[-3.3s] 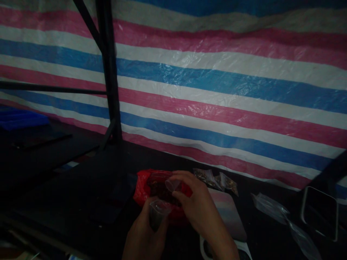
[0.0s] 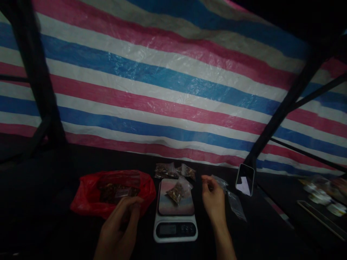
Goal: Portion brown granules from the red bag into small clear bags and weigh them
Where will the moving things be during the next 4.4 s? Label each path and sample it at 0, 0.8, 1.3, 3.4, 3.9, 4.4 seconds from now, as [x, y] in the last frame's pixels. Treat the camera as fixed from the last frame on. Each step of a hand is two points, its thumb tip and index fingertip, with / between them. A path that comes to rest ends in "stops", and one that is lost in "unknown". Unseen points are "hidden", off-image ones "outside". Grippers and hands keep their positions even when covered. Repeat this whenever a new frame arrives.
small clear zip bag: [178, 191] [145, 210] [128, 207] [195, 176] stops
small clear zip bag: [216, 184] [216, 184] [216, 184] [214, 181] [112, 206] [78, 221]
left hand: [139, 204]/[143, 203] [148, 198]/[151, 203] [128, 197]/[134, 200] unknown
right hand: [203, 179]/[199, 177] [153, 194]/[158, 181] [137, 192]/[139, 182] [219, 178]/[216, 176] [118, 217]/[111, 204] [130, 197]/[121, 189]

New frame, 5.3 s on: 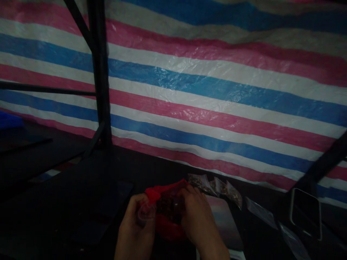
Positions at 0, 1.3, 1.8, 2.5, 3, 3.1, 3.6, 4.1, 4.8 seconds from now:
red plastic bag of granules: [165, 207] [166, 209] [164, 207] [161, 193] [161, 193] [161, 193] [161, 193] [161, 193] [159, 199]
small clear plastic scoop cup: [177, 205] [175, 204] [163, 203] [167, 201] [163, 203] [161, 202] [163, 193] [159, 206] [166, 196]
small clear zip bag: [146, 213] [136, 207] [136, 201] [157, 207] [154, 210] [153, 209] [149, 204] [138, 218] [134, 213]
left hand: [160, 201]/[152, 205] [155, 207]/[142, 199] [153, 200]/[142, 191] [158, 206]/[161, 193] [154, 208]/[157, 194] [158, 208]/[161, 193] [155, 203]/[153, 190] [154, 211]/[136, 202] [151, 209]/[140, 197]
right hand: [189, 212]/[175, 196] [184, 212]/[177, 199] [171, 212]/[167, 202] [174, 213]/[163, 199] [170, 213]/[158, 200] [172, 213]/[155, 203] [177, 197]/[160, 189] [168, 215]/[153, 205] [177, 207]/[164, 193]

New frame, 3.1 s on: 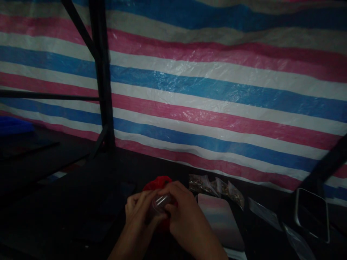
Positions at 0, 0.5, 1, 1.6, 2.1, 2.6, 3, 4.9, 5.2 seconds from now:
red plastic bag of granules: [159, 188] [159, 188] [159, 188] [159, 198] [159, 199] [164, 202] [164, 202] [172, 203] [177, 206]
small clear plastic scoop cup: [162, 202] [163, 193] [160, 206] [167, 196] [166, 201] [167, 193] [155, 206] [176, 217] [180, 212]
small clear zip bag: [154, 208] [149, 203] [139, 217] [135, 212] [132, 212] [143, 207] [147, 211] [155, 225] [145, 212]
left hand: [159, 208]/[161, 192] [155, 202]/[154, 190] [154, 210]/[138, 202] [151, 208]/[141, 197] [149, 206]/[140, 197] [157, 203]/[146, 191] [155, 209]/[155, 198] [171, 216]/[160, 216] [160, 208]/[153, 203]
right hand: [171, 212]/[155, 202] [176, 196]/[160, 189] [169, 215]/[154, 205] [178, 206]/[165, 194] [174, 210]/[163, 200] [171, 204]/[167, 189] [162, 217]/[152, 202] [182, 226]/[171, 216] [189, 223]/[177, 208]

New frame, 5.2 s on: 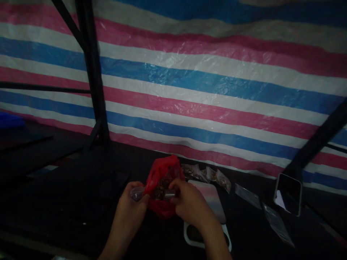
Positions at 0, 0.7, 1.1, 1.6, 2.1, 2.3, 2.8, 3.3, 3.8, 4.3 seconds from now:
red plastic bag of granules: [164, 185] [160, 180] [160, 179] [152, 170] [152, 170] [152, 170] [152, 170] [156, 180] [159, 185] [160, 168]
small clear plastic scoop cup: [170, 194] [168, 192] [165, 192] [154, 187] [150, 192] [149, 192] [168, 183] [164, 190] [163, 190] [160, 182]
small clear zip bag: [137, 194] [137, 198] [138, 199] [143, 198] [143, 198] [142, 198] [135, 194] [140, 195] [135, 195] [145, 198]
left hand: [150, 190]/[145, 186] [155, 190]/[146, 187] [156, 189]/[146, 185] [151, 192]/[147, 188] [153, 195]/[150, 182] [152, 197]/[151, 183] [144, 184]/[142, 183] [154, 187]/[150, 189] [153, 183]/[145, 184] [152, 195]/[144, 186]
right hand: [177, 203]/[167, 191] [172, 201]/[161, 189] [167, 199]/[159, 187] [161, 196]/[151, 181] [162, 198]/[139, 191] [163, 203]/[136, 190] [178, 188]/[164, 180] [174, 195]/[161, 187] [170, 195]/[160, 186] [164, 189]/[156, 178]

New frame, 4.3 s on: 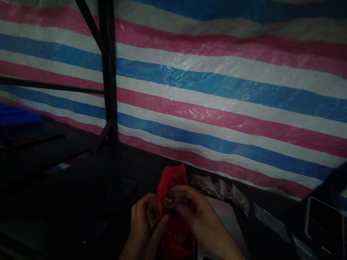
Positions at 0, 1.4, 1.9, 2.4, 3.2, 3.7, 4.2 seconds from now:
red plastic bag of granules: [175, 208] [175, 208] [175, 208] [173, 192] [174, 197] [173, 183] [173, 183]
small clear plastic scoop cup: [172, 200] [158, 210] [155, 210] [179, 199] [179, 202] [169, 203] [161, 207]
small clear zip bag: [153, 214] hidden hidden [155, 209] [151, 207] [154, 214] [154, 216]
right hand: [177, 209]/[168, 194] [169, 221]/[146, 209] [163, 212]/[144, 208] [186, 206]/[176, 198] [185, 211]/[174, 194] [177, 214]/[162, 196] [172, 214]/[149, 203]

